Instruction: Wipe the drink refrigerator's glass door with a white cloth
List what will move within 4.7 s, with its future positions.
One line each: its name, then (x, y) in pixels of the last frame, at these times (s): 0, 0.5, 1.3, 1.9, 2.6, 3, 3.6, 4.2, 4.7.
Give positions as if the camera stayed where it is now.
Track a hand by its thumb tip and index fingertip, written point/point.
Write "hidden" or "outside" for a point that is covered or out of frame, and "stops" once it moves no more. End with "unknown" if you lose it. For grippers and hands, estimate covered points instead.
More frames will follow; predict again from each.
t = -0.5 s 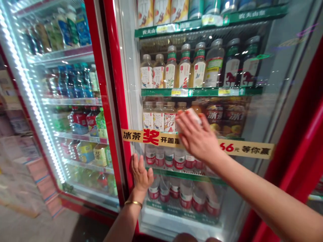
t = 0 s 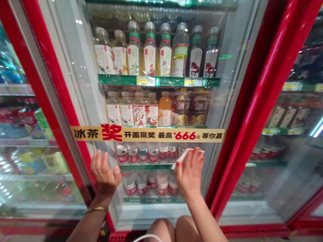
white cloth: (186, 157) (189, 174) (164, 166) (188, 153) (178, 139) (209, 144) (192, 136) (159, 142) (146, 144)
right hand: (177, 164)/(189, 153) (178, 177)/(193, 170) (146, 183)/(155, 163) (169, 160)/(189, 147) (159, 148)/(183, 134) (186, 148)/(213, 138) (172, 144)/(197, 131) (149, 157)/(160, 136) (138, 159)/(147, 135)

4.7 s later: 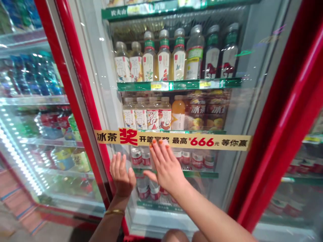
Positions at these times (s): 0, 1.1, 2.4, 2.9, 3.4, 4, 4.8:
white cloth: (160, 148) hidden hidden hidden hidden (138, 181) (117, 126)
left hand: (131, 167)/(124, 155) (125, 169)/(119, 151) (150, 181)/(147, 168) (145, 181)/(143, 171) (153, 185)/(150, 169) (140, 186)/(129, 165) (143, 137)/(123, 117)
right hand: (152, 163)/(161, 139) (123, 155)/(126, 131) outside unknown

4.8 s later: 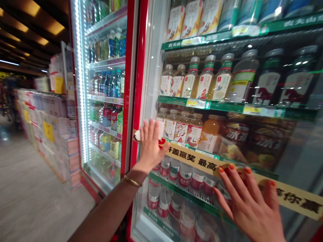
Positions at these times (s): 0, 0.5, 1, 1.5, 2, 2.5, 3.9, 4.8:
white cloth: (149, 132) (166, 154) (156, 165) (146, 165) (144, 154) (149, 158) (176, 159) (156, 162)
left hand: (168, 148)/(156, 125) (177, 185)/(179, 153) (174, 185)/(173, 161) (166, 172)/(156, 154) (161, 169)/(150, 150) (165, 170)/(153, 151) (193, 190)/(181, 156) (171, 186)/(162, 161)
right hand: (218, 186)/(220, 169) (212, 185)/(219, 168) (210, 187)/(220, 167) (210, 199)/(222, 185) (209, 198)/(227, 185) (208, 196)/(225, 183) (222, 205)/(248, 198) (224, 208)/(247, 198)

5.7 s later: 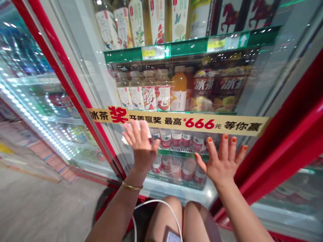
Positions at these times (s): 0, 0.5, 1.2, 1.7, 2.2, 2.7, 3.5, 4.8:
white cloth: (136, 132) (158, 134) (176, 152) (189, 127) (123, 138) (110, 140) (120, 149) (137, 154)
left hand: (157, 142)/(141, 125) (182, 153)/(174, 130) (188, 168)/(199, 157) (205, 152)/(222, 134) (144, 142)/(133, 126) (127, 146)/(113, 135) (137, 152)/(126, 138) (151, 163)/(142, 145)
right hand: (196, 152)/(208, 140) (204, 155)/(210, 142) (213, 183)/(248, 165) (209, 185)/(241, 169) (184, 152)/(186, 138) (153, 142)/(148, 127) (151, 144)/(147, 128) (154, 145)/(148, 129)

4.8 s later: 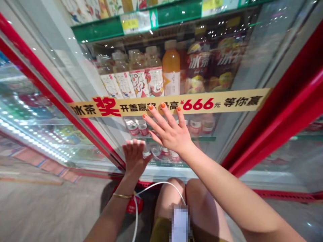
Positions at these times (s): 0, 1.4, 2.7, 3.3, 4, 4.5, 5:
white cloth: (135, 144) (129, 136) (151, 133) (109, 95) (111, 71) (132, 74) (155, 67)
left hand: (151, 150)/(140, 134) (150, 140)/(140, 124) (169, 146)/(171, 130) (143, 105)/(121, 75) (138, 99)/(123, 54) (152, 101)/(156, 59) (168, 111)/(187, 79)
right hand: (152, 132)/(143, 115) (182, 127)/(188, 111) (181, 126)/(193, 109) (182, 126)/(194, 109) (194, 79)/(207, 20) (194, 83)/(209, 21) (204, 86)/(231, 34)

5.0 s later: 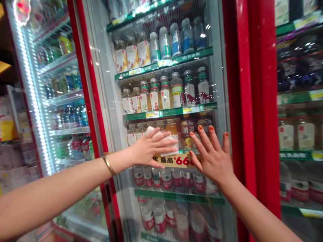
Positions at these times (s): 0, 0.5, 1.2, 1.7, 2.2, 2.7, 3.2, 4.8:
white cloth: (160, 138) (174, 119) (201, 113) (173, 133) (147, 170) (138, 191) (136, 204) outside
left hand: (167, 165)/(179, 145) (184, 148)/(192, 123) (214, 134)/(224, 106) (184, 156)/(192, 136) (154, 187)/(154, 163) (155, 204)/(152, 184) (149, 204)/(144, 192) outside
right hand: (189, 150)/(192, 132) (196, 151)/(202, 135) (212, 159)/(224, 142) (211, 154)/(213, 138) (192, 164)/(190, 149) (194, 165)/(190, 150) (195, 166)/(190, 150) outside

